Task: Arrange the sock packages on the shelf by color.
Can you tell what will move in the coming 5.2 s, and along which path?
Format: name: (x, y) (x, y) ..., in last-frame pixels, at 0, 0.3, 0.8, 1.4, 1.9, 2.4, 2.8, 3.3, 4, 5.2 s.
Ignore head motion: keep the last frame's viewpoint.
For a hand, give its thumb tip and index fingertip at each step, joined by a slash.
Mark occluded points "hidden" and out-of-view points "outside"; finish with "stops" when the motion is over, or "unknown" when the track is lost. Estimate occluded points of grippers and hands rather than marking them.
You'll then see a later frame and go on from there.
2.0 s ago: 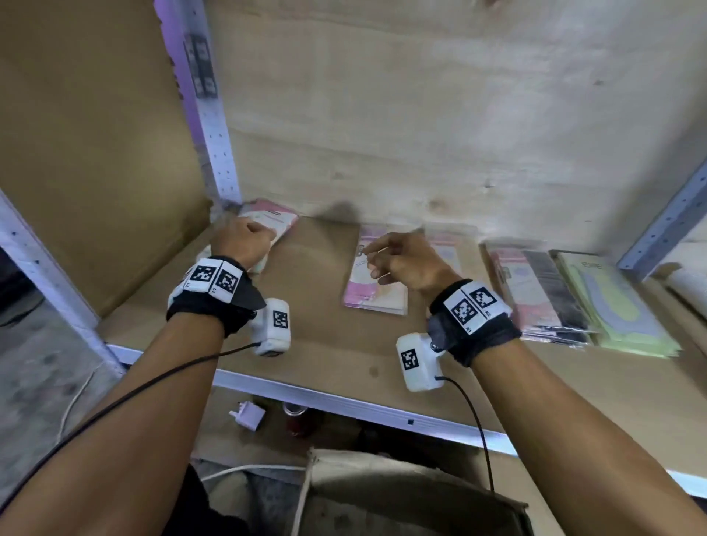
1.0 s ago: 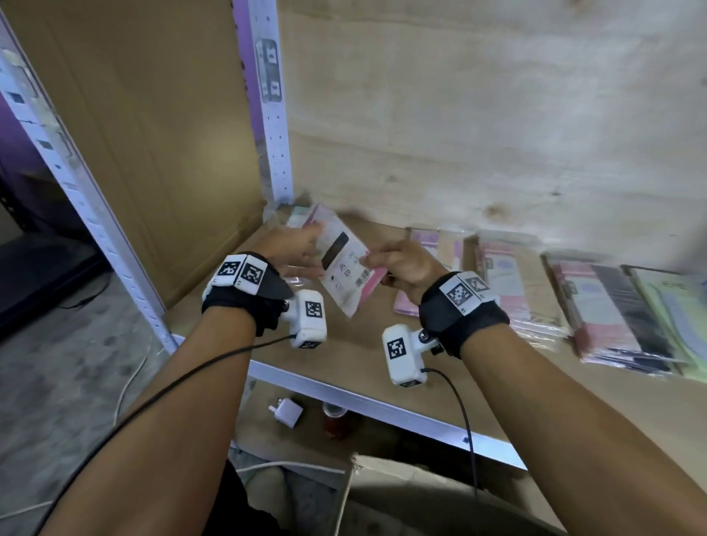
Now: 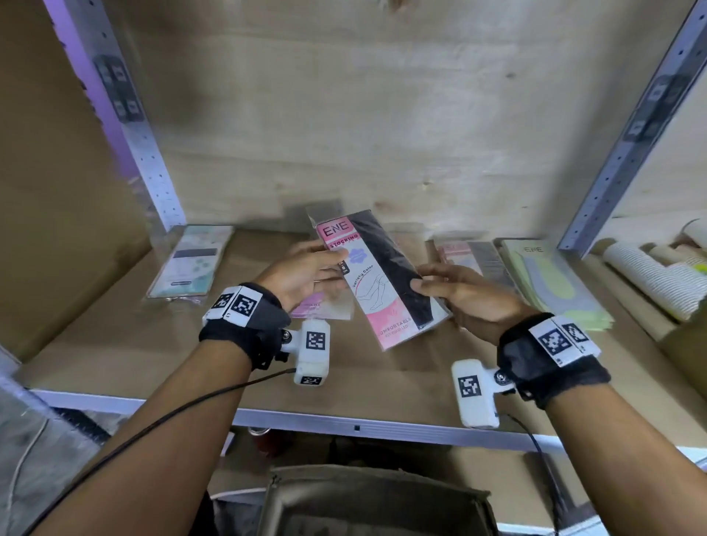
pink and black stocking package: (381, 277) (375, 306) (371, 319) (380, 316) (448, 276) (477, 254) (482, 266) (482, 276) (477, 271) (477, 271)
left hand: (347, 255)/(353, 250) (319, 235)/(313, 234) (306, 242)/(295, 270) (323, 239)/(335, 260) (425, 286)/(422, 284) (465, 279)/(455, 268) (466, 286)/(455, 277) (471, 292)/(452, 277) (403, 252)/(399, 248) (170, 281)/(170, 293)
right hand: (412, 285)/(405, 276) (413, 303)/(403, 295) (413, 318)/(403, 301) (428, 325)/(416, 308) (480, 298)/(473, 289) (502, 277)/(501, 270) (506, 282)/(517, 275) (510, 291)/(517, 286) (498, 261)/(494, 257) (222, 282)/(225, 267)

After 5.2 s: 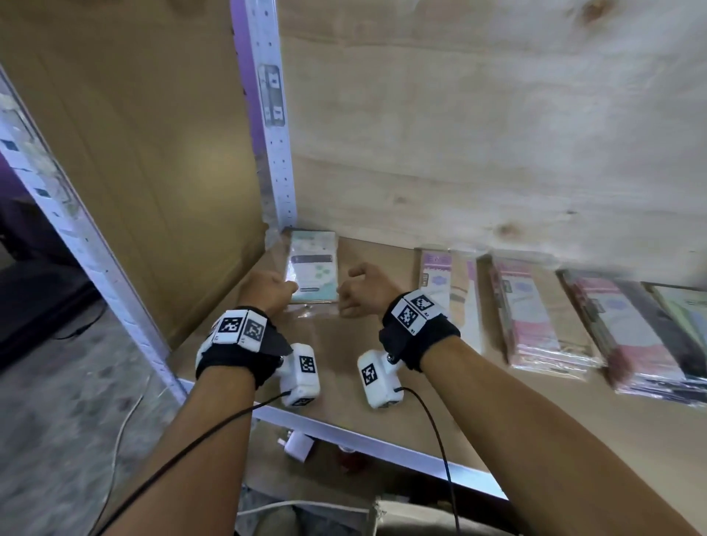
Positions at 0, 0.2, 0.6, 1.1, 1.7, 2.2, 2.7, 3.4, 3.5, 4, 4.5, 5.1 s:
blue and beige fishnet stocking package: (313, 266) (322, 273) (366, 274) (501, 285) (545, 333) (531, 349) (528, 360) (527, 356) (531, 356) (551, 319) (538, 304) (452, 283)
left hand: (294, 286)/(290, 297) (292, 297)/(296, 303) (342, 287)/(335, 253) (502, 294)/(503, 284) (503, 263)/(491, 260) (469, 266)/(473, 283) (466, 263)/(453, 303) (464, 265)/(464, 299) (450, 256)/(461, 288) (567, 371)/(561, 361) (510, 333)/(500, 325) (426, 304)/(421, 301)
right hand: (344, 294)/(346, 278) (340, 295)/(349, 286) (395, 261)/(393, 263) (595, 260)/(570, 276) (599, 363)/(577, 339) (614, 381)/(593, 359) (609, 387)/(582, 363) (615, 388)/(586, 362) (621, 386)/(595, 365) (593, 371)/(595, 342) (582, 361)/(585, 344) (481, 317)/(488, 298)

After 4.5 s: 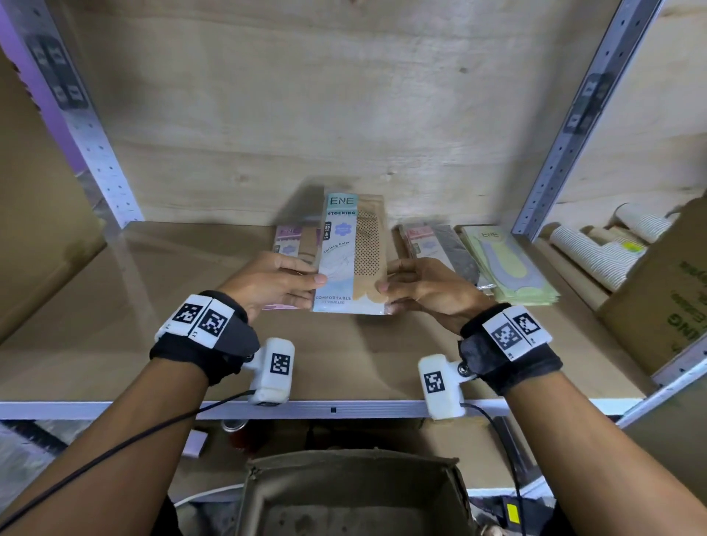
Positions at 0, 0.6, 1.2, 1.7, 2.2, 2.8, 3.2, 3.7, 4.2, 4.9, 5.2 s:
blue and beige fishnet stocking package: (351, 252) (295, 249) (298, 262) stops
left hand: (325, 280)/(323, 275) (271, 272)/(267, 270) (284, 281)/(275, 279) (284, 286)/(276, 280) (274, 242)/(268, 248) (368, 264)/(364, 259) (370, 268)/(359, 273) (426, 239)/(422, 239) (464, 254)/(438, 257) (462, 247)/(436, 246) (523, 213)/(487, 215)
right hand: (378, 290)/(379, 276) (315, 273)/(323, 257) (312, 274)/(316, 264) (311, 288)/(316, 270) (330, 251)/(338, 240) (385, 271)/(394, 269) (388, 273)/(396, 272) (486, 248)/(484, 236) (474, 269)/(467, 280) (499, 264)/(490, 269) (555, 264)/(545, 258)

